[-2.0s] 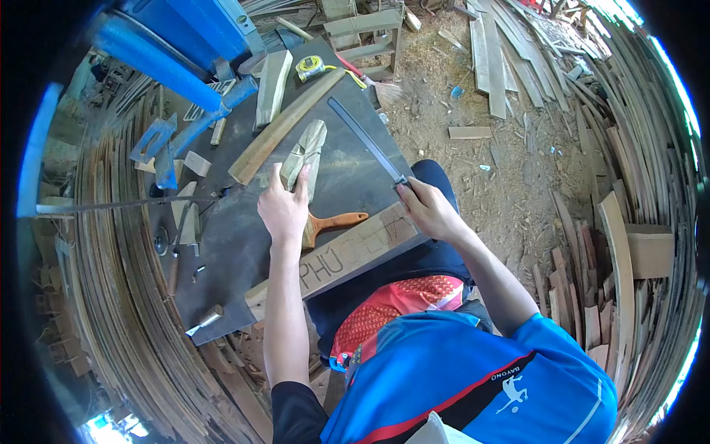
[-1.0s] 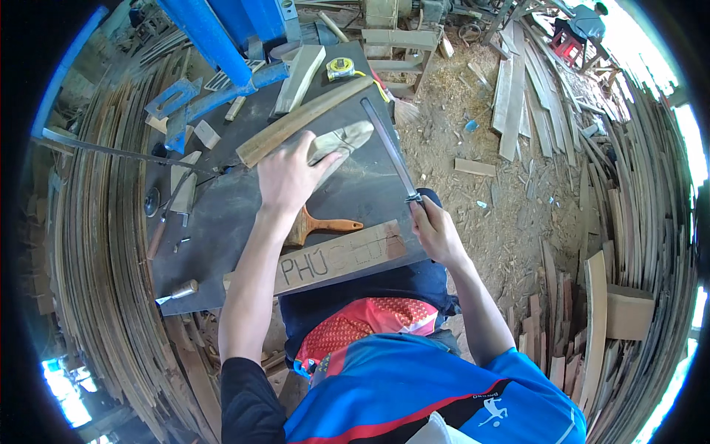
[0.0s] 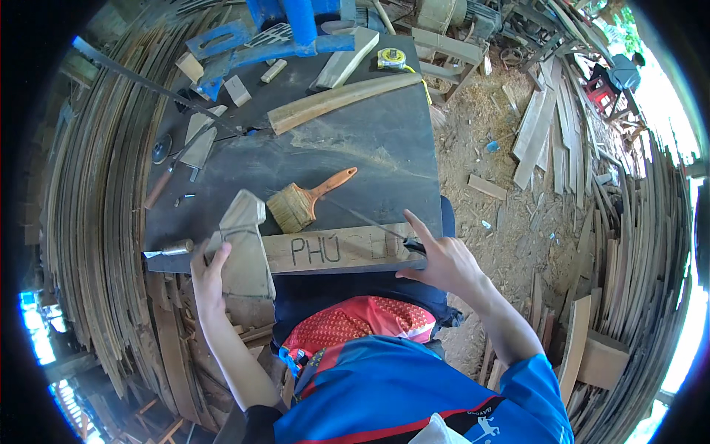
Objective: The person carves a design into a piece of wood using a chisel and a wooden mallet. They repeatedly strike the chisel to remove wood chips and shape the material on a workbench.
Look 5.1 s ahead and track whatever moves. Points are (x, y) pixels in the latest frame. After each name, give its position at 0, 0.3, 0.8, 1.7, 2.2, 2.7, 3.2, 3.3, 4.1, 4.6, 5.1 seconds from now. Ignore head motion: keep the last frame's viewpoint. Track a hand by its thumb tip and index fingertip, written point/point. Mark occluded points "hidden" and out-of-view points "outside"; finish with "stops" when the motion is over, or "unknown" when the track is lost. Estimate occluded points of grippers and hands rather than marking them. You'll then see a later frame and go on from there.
angular wood block with drawn lines: (243, 249) (264, 251) (337, 183) (357, 170) (359, 175) (359, 178) (353, 172) (352, 167) (357, 173) (367, 168) (369, 167)
narrow hand saw with black handle: (383, 226) (402, 216) (375, 136) (382, 163) (395, 181) (389, 181) (392, 175) (388, 174) (383, 167) (415, 202) (415, 201)
wooden plank marked PHÚ: (323, 249) (321, 237) (305, 184) (287, 183) stops
left hand: (225, 241)/(222, 239) (246, 248)/(244, 247) (332, 173)/(308, 169) (344, 138)/(330, 143) (346, 138)/(331, 152) (350, 139)/(337, 144) (345, 135)/(331, 148) (343, 131)/(329, 137) (351, 134)/(339, 141) (355, 133)/(345, 143) (357, 132)/(347, 140)
right hand: (403, 274)/(413, 216) (392, 247)/(407, 205) (401, 181)/(410, 161) (408, 192)/(419, 196) (414, 215)/(425, 220) (405, 214)/(417, 221) (406, 211)/(416, 220) (402, 210)/(413, 220) (393, 201)/(404, 208) (431, 241)/(441, 248) (437, 237)/(441, 242)

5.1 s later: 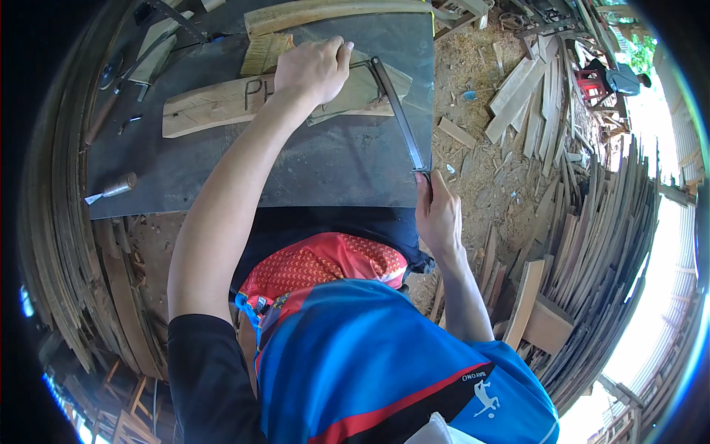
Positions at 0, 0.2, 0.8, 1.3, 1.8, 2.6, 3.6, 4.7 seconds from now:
angular wood block with drawn lines: (355, 87) (357, 84) (353, 87) (348, 91) (346, 97) (343, 92) (332, 86) (333, 94)
narrow hand saw with black handle: (406, 131) (487, 103) (387, 87) (379, 82) (391, 119) (389, 125) (388, 129) (393, 131)
left hand: (350, 45)/(333, 54) (348, 45)/(331, 54) (347, 44)/(329, 54) (348, 48)/(328, 58) (346, 55)/(326, 69) (353, 45)/(330, 54) (327, 43)/(307, 50) (327, 52)/(312, 63)
right hand: (427, 175)/(429, 181) (459, 153)/(456, 155) (397, 128)/(406, 140) (389, 128)/(398, 136) (398, 166)/(407, 165) (394, 174)/(400, 182) (404, 175)/(412, 182) (413, 177)/(420, 187)

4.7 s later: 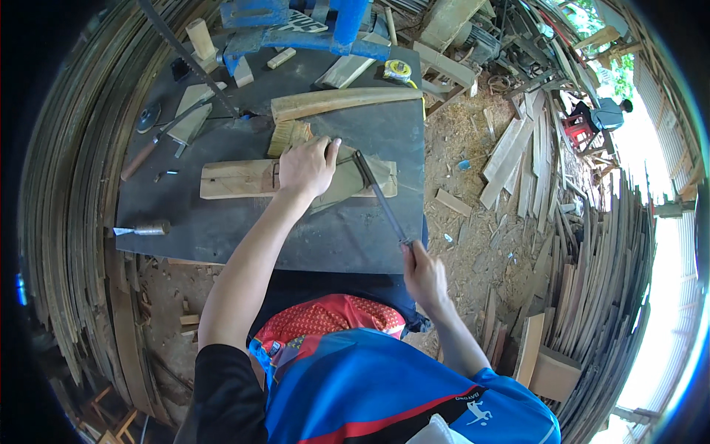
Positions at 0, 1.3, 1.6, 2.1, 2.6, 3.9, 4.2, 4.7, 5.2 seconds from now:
angular wood block with drawn lines: (341, 179) (344, 174) (342, 173) (328, 174) (325, 171) (294, 190) (293, 178) (275, 181) (292, 177)
narrow hand saw with black handle: (388, 211) (427, 216) (400, 192) (391, 197) (372, 194) (342, 125) stops
paintbrush with orange handle: (297, 134) (297, 134) (297, 134) (297, 134) (297, 134) (297, 134) (312, 145) stops
left hand: (336, 142)/(323, 150) (338, 141)/(320, 152) (338, 141)/(321, 143) (335, 203)/(327, 147) (338, 191)/(321, 153) (282, 222)/(275, 167) (287, 208)/(277, 152) (150, 240)/(134, 235) (138, 224)/(138, 246)
right hand: (405, 248)/(412, 256) (421, 244)/(426, 248) (411, 237)/(416, 242) (402, 246)/(407, 247) (389, 242)/(394, 242) (334, 150)/(337, 139) (341, 157)/(344, 147) (312, 197)/(318, 165) (331, 195)/(341, 166)

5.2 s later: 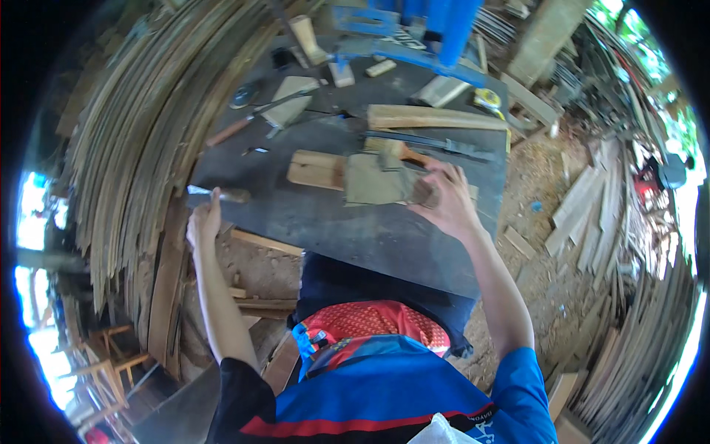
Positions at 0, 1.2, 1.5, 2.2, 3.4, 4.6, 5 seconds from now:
angular wood block with drawn lines: (379, 181) (395, 188) stops
wide chisel with stubby wooden handle: (220, 194) (275, 169) (320, 149) (384, 136) (428, 125) (387, 127) (396, 139)
long tapered wooden club mallet: (434, 118) (434, 118) (438, 123) (520, 233) (503, 223) (485, 229) (485, 230)
left hand: (218, 187)/(212, 207) (240, 145)/(266, 117) (310, 100)/(316, 135) (387, 102)/(384, 120) (459, 113)/(445, 116) (397, 87)/(390, 107) (414, 101)/(404, 119)
right hand: (413, 205)/(428, 180) (454, 128)/(449, 108) (448, 135)/(450, 116) (511, 271)/(519, 262) (499, 263)/(506, 254) (484, 270)/(490, 259) (484, 272)/(491, 260)

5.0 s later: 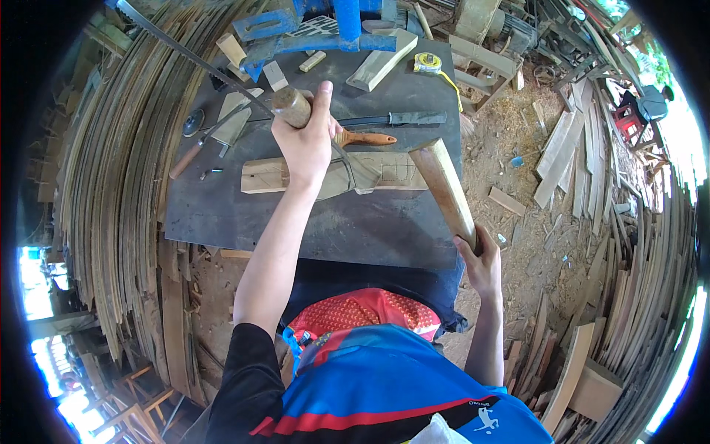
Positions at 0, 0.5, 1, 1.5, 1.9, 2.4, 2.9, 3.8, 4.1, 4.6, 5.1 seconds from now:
wide chisel with stubby wooden handle: (315, 129) (314, 132) (318, 127) (336, 121) (348, 111) (342, 120) (347, 121) (351, 113) (344, 112) (345, 119) (340, 118)
long tapered wooden club mallet: (449, 196) (443, 194) (446, 196) (441, 191) (476, 153) (468, 36) (402, 96) (504, 89) (519, 120) (504, 129) (447, 133)
left hand: (325, 85)/(321, 106) (322, 94)/(321, 113) (332, 88)/(330, 101) (369, 107)/(359, 116) (379, 91)/(370, 108) (372, 104)/(364, 122) (379, 106)/(371, 122) (382, 105)/(379, 120) (368, 100)/(365, 113) (370, 102)/(364, 117) (368, 96)/(366, 111)
right hand: (457, 240)/(465, 227) (452, 237)/(460, 224) (453, 239)/(460, 228) (452, 236)/(459, 222) (490, 218)/(499, 190) (496, 143)/(527, 124) (463, 161)/(501, 142) (442, 146)/(483, 114) (439, 124)/(480, 120) (457, 129)/(498, 117) (452, 124)/(502, 113)

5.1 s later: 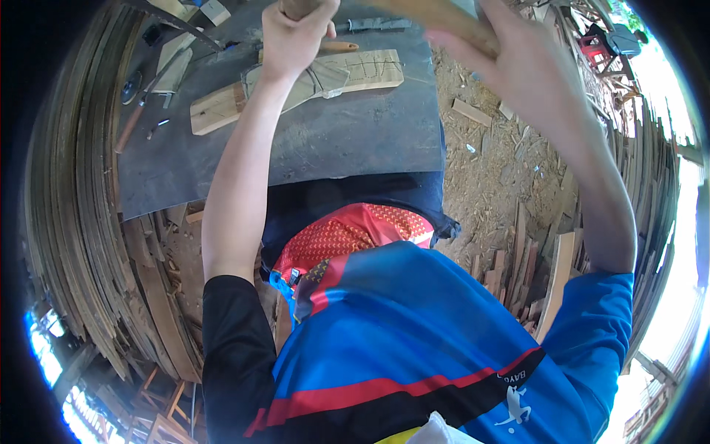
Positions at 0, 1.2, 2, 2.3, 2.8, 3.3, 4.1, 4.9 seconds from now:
wide chisel with stubby wooden handle: (301, 20) (299, 19) (301, 18) (299, 15) (292, 24) (320, 18) stops
long tapered wooden club mallet: (435, 14) (390, 102) (377, 117) (376, 114) (363, 126) (386, 108) (383, 110) (384, 115)
left hand: outside/(331, 9) outside/(316, 20) outside outside (317, 11)/(303, 26) (357, 7)/(339, 27) stops
right hand: (443, 4)/(489, 3) (403, 139)/(408, 152) (396, 154)/(412, 155) (399, 152)/(415, 150) (387, 160)/(404, 161) (406, 144)/(409, 143) (395, 149)/(400, 153) (394, 152)/(398, 154)

